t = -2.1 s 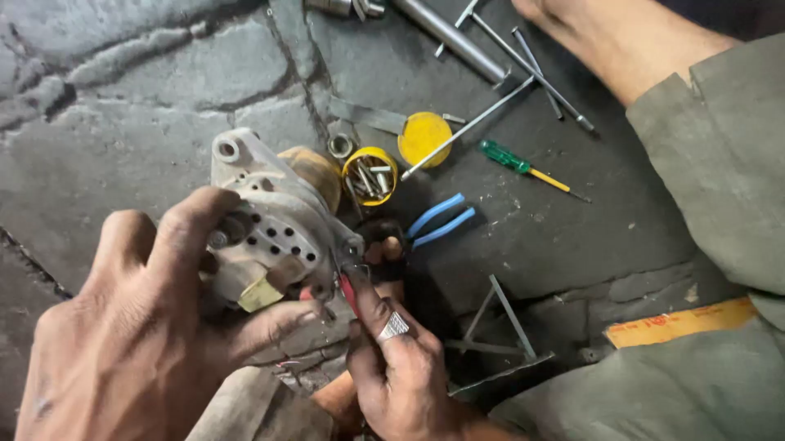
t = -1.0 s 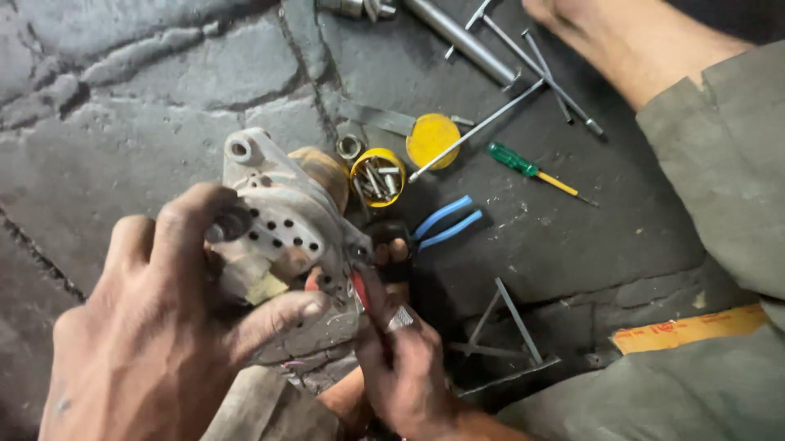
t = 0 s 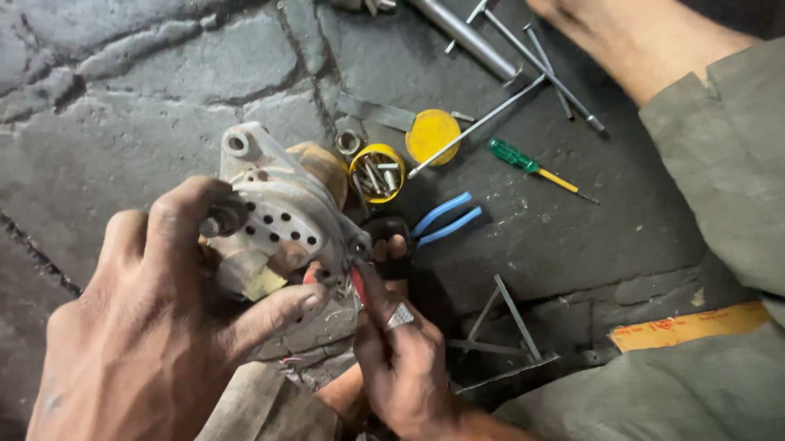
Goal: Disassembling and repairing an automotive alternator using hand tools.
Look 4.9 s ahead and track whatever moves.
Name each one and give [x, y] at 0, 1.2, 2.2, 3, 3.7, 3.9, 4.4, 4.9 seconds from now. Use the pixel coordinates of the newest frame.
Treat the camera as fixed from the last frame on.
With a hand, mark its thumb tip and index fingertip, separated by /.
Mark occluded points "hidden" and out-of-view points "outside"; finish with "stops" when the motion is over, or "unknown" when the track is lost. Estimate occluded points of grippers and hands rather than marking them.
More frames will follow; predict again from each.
grey metal alternator: [280, 224] [281, 226] [281, 225] [271, 240] [261, 238] [264, 242] [268, 241] [259, 237]
left hand: [295, 297]/[201, 187] [293, 302]/[201, 187] [293, 306]/[207, 195] [279, 291]/[180, 244] [255, 275]/[146, 271] [265, 282]/[157, 275] [259, 268]/[146, 273] [245, 259]/[139, 280]
right hand: [370, 321]/[362, 267] [364, 317]/[361, 261] [373, 317]/[360, 264] [376, 323]/[364, 261] [363, 331]/[361, 267] [366, 328]/[359, 267] [369, 326]/[363, 271] [359, 333]/[359, 275]

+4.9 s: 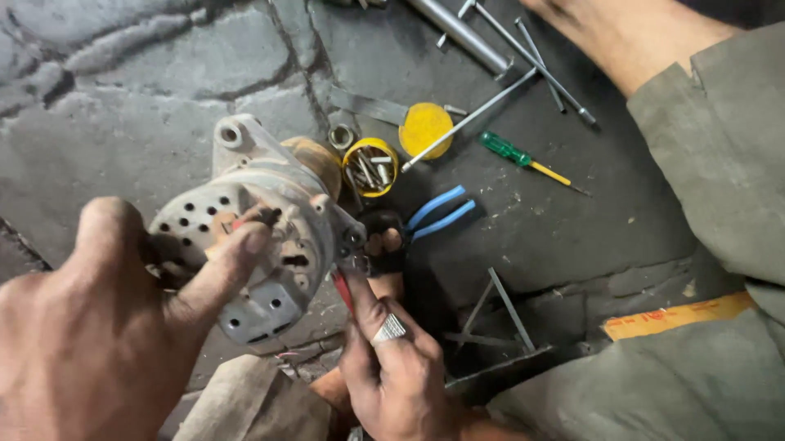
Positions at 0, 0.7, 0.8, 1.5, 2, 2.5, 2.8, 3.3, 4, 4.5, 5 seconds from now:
grey metal alternator: [256, 233] [259, 239] [259, 239] [260, 238] [255, 234] [264, 239] [266, 237] [177, 283] [163, 287] [139, 289] [164, 290]
red-handled screwdriver: [342, 289] [343, 294] [347, 292] [344, 298] [342, 299] [354, 306] [355, 300] [403, 315] hidden hidden hidden
left hand: [242, 254]/[138, 274] [218, 289]/[199, 242] [219, 283]/[169, 277] [205, 293]/[234, 234] [204, 293]/[230, 239] [186, 303]/[241, 244] [186, 304]/[246, 241] [199, 293]/[96, 214] [150, 279]/[167, 251] [135, 294]/[142, 272] [153, 285]/[165, 266]
right hand: [355, 327]/[354, 269] [367, 324]/[352, 272] [368, 336]/[356, 270] [361, 338]/[355, 278] [358, 338]/[351, 280] [371, 345]/[363, 287] [365, 337]/[363, 280] [414, 333]/[395, 299] [366, 270]/[323, 267] [345, 308]/[324, 295] [325, 275]/[271, 278]

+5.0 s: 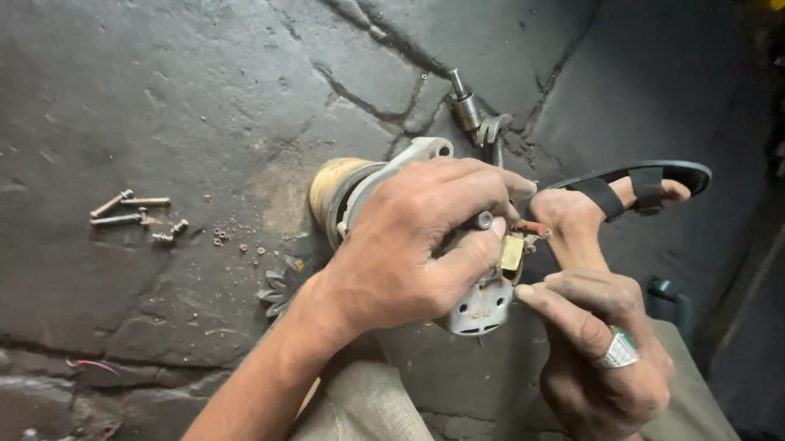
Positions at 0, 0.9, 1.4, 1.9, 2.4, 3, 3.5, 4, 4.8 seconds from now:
grey metal alternator: [442, 235] [425, 238] stops
left hand: [488, 234]/[491, 224] [498, 252]/[518, 233] [503, 245]/[517, 232] [497, 247]/[515, 235] [494, 249]/[514, 228] [496, 249]/[517, 234] [494, 249]/[512, 230] [498, 245]/[510, 229] [498, 255]/[518, 236]
right hand: [531, 306]/[527, 287] [525, 317]/[512, 301] [526, 321]/[515, 305] [521, 322]/[513, 307] [530, 313]/[521, 302] [531, 323]/[522, 308] [528, 313]/[528, 300] [532, 329]/[524, 313] [534, 340]/[526, 312]

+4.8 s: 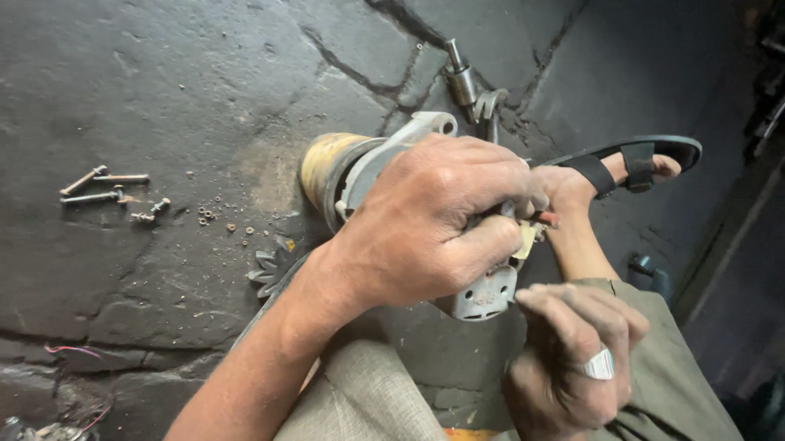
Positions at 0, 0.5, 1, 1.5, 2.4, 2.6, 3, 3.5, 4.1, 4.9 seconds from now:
left hand: [514, 232]/[533, 212] [511, 222]/[519, 206] [515, 226]/[532, 205] [511, 223]/[524, 207] [517, 226]/[529, 209] [510, 221]/[523, 204] [517, 220]/[511, 208] [512, 222]/[521, 212] [514, 224]/[525, 208] [512, 225]/[533, 213]
right hand: [537, 315]/[532, 289] [530, 308]/[530, 277] [533, 323]/[530, 288] [541, 293]/[541, 279] [543, 281]/[537, 264] [544, 284]/[537, 266] [542, 285]/[537, 267] [546, 271]/[541, 257] [544, 264]/[539, 252] [539, 269]/[537, 252]

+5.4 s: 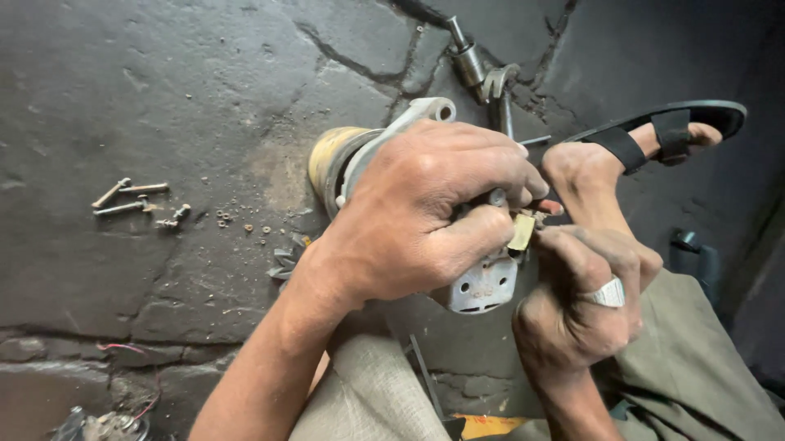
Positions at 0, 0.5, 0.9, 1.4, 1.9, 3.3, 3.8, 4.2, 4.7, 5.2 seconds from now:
grey metal alternator: [438, 203] [437, 205] [437, 205] [437, 206] [440, 206] [450, 207] [460, 207] [461, 209] [461, 208] [474, 215]
right hand: [548, 250]/[542, 243] [551, 254]/[545, 239] [555, 254]/[550, 235] [555, 248]/[546, 236] [558, 259]/[545, 241] [540, 231]/[546, 234] [542, 221]/[549, 227] [541, 223]/[546, 224] [530, 238]/[532, 238] [529, 236]/[531, 238]

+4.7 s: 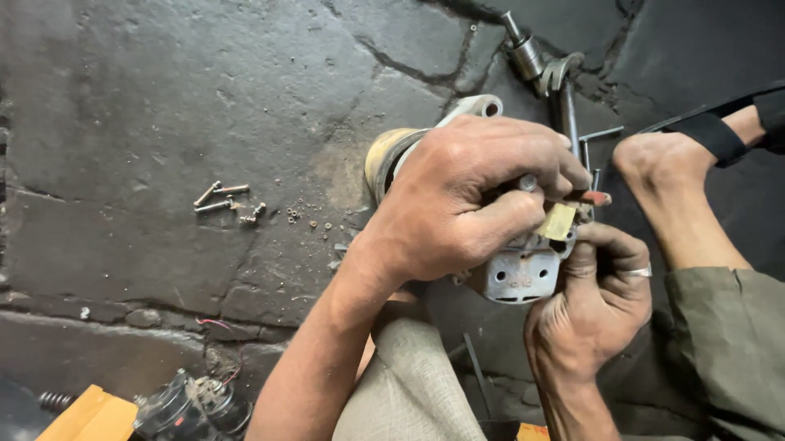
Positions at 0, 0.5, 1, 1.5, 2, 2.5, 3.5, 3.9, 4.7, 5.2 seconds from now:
grey metal alternator: [491, 198] [506, 205] [537, 225] [571, 234] [563, 232] [510, 217] [535, 228] stops
red-handled screwdriver: hidden hidden hidden [515, 307] [552, 320] [544, 306] [540, 294] stops
left hand: [524, 203]/[564, 178] [528, 199]/[549, 188] [513, 216]/[532, 201] [527, 238]/[541, 185] [568, 268]/[593, 136] [514, 244]/[472, 144] [515, 298]/[584, 183] [511, 298]/[580, 183] [508, 296]/[578, 185] [515, 299]/[582, 185]
right hand: [579, 232]/[581, 232] [579, 229]/[580, 232] [561, 244]/[565, 246] [571, 249]/[560, 249] [608, 274]/[554, 260] [535, 319]/[557, 269] [532, 305]/[552, 260] [531, 307]/[552, 263] stops

